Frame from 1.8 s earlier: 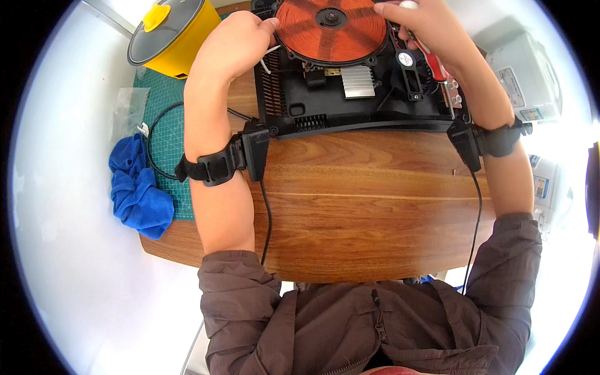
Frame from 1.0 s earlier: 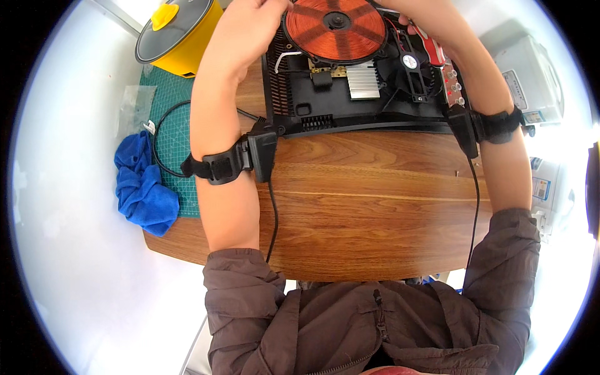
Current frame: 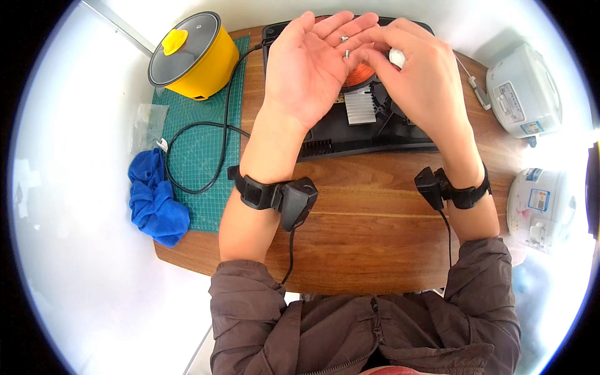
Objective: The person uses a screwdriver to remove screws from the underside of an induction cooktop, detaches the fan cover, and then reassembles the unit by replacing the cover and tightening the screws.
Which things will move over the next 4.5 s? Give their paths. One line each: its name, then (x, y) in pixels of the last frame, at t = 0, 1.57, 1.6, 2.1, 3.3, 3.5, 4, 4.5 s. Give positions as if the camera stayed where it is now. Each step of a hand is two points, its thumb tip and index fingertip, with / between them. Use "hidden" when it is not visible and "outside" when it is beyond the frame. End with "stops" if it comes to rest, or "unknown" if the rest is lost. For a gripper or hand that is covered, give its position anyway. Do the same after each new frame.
stars-and-stripes screwdriver: (397, 58) (457, 85) (458, 85) (460, 91) (488, 90) (503, 138) (478, 152) (446, 89)
small silver screw: (347, 54) (429, 38) (427, 39) hidden hidden hidden hidden (467, 164)
left hand: (307, 13)/(352, 12) (331, 37)/(338, 38) (332, 45)/(339, 43) (308, 91)/(311, 87) (322, 79)/(324, 75) (330, 82)/(331, 77) (334, 84)/(339, 77) (263, 48)/(266, 48)
right hand: (365, 52)/(362, 40) (435, 34)/(432, 32) (431, 29)/(428, 26) (437, 31)/(437, 31) (465, 91)/(467, 88) (490, 140)/(490, 138) (468, 157)/(469, 152) (437, 87)/(438, 67)

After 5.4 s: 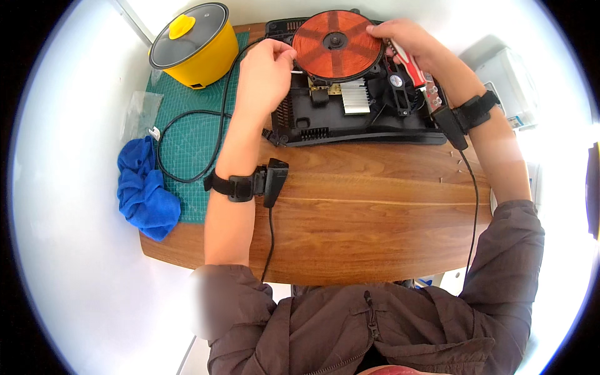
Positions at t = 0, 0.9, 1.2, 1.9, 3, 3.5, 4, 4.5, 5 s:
round copper induction coil: (336, 42) (310, 56) (317, 60) hidden (350, 37) (345, 36) (344, 42) stops
stars-and-stripes screwdriver: (411, 67) (405, 76) (412, 84) (412, 75) (354, 69) (382, 81) (410, 95) (436, 111) (439, 110)
left hand: (289, 50)/(285, 52) (255, 49)/(269, 52) (284, 66)/(278, 51) (308, 42)/(299, 37) (328, 45)/(322, 38) (337, 53)/(334, 44) (298, 56)/(309, 51) (305, 81)/(307, 76) (316, 91)/(314, 83)
right hand: (367, 30)/(371, 37) outside/(368, 10) (382, 11)/(382, 25) (343, 12)/(345, 29) (347, 73)/(357, 69) (351, 83)/(352, 81) (357, 83)/(357, 84) (360, 87)/(363, 87) (365, 91)/(362, 88)

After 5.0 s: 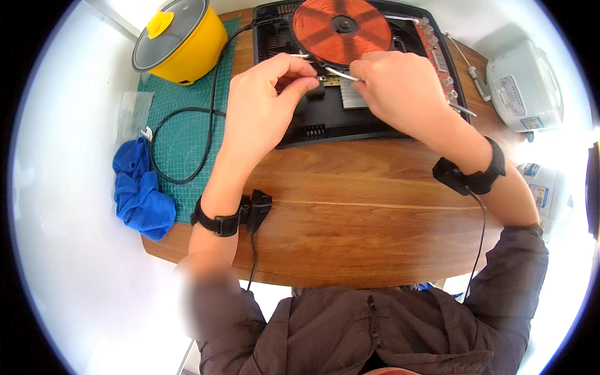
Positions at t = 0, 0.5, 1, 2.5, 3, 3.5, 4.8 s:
stars-and-stripes screwdriver: (456, 106) (459, 111) (433, 27) (397, 36) (385, 60) (405, 43) (263, 29)
small silver screw: hidden hidden hidden (265, 35) (258, 36) (322, 58) hidden
left hand: (311, 83)/(308, 74) (326, 88)/(326, 80) (308, 71)/(312, 66) (246, 44)/(260, 31) (239, 40)/(260, 30) (314, 61)/(317, 50) (310, 71)/(310, 64)
right hand: (368, 81)/(366, 78) (365, 82)/(366, 80) (432, 34)/outside (490, 70)/(483, 29) (413, 94)/(427, 53) (446, 48)/(453, 10) (355, 78)/(346, 70)

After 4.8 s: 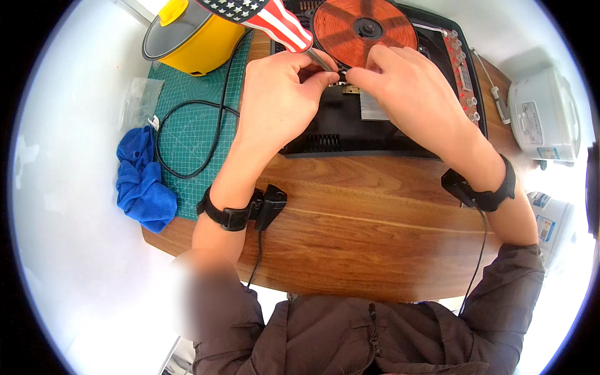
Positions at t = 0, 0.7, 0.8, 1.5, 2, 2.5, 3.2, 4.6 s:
stars-and-stripes screwdriver: (281, 25) (307, 29) (311, 29) (310, 43) (315, 49) (331, 54) (349, 61) (355, 43)
left hand: (328, 75)/(329, 67) (336, 74)/(333, 70) (334, 75)/(330, 72) (332, 75)/(324, 70) (336, 75)/(327, 73) (341, 78)/(328, 70) (338, 80)/(331, 74) (284, 39)/(273, 21)
right hand: (375, 88)/(367, 78) (379, 87)/(371, 78) (381, 88)/(372, 78) (379, 84)/(373, 74) (385, 91)/(381, 83) (387, 92)/(380, 84) (425, 36)/(399, 1) (353, 19)/outside

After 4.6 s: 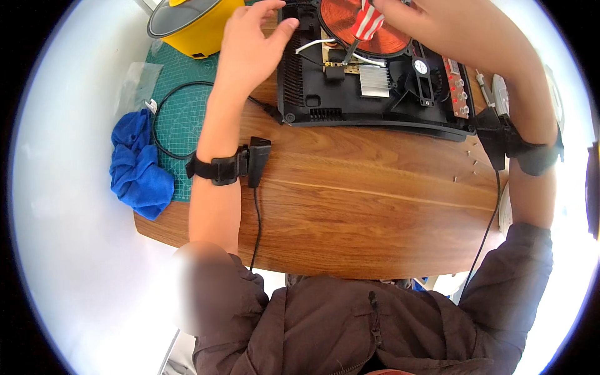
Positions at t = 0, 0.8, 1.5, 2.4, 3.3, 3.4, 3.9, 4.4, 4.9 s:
stars-and-stripes screwdriver: (367, 23) (356, 31) (363, 26) (373, 32) (373, 36) (379, 34) (378, 37) (375, 33) (357, 35)
right hand: (368, 3)/outside (354, 18)/outside (371, 8)/outside (380, 11)/(386, 1) (380, 14)/outside (381, 11)/outside (377, 7)/outside (371, 9)/outside (364, 3)/outside

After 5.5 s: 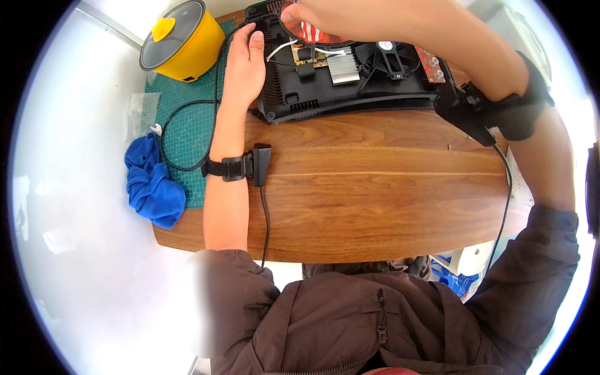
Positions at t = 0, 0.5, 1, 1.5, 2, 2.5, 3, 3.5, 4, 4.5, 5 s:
round copper induction coil: (321, 23) (321, 23) (321, 23) (321, 23) (314, 17) (312, 18) (301, 13) (305, 35) (309, 41) (318, 37) (318, 39)
stars-and-stripes screwdriver: (311, 33) (316, 31) (403, 7) (472, 7) (480, 12) (481, 12) (465, 10) (438, 6) (396, 23) (370, 37) (387, 29)

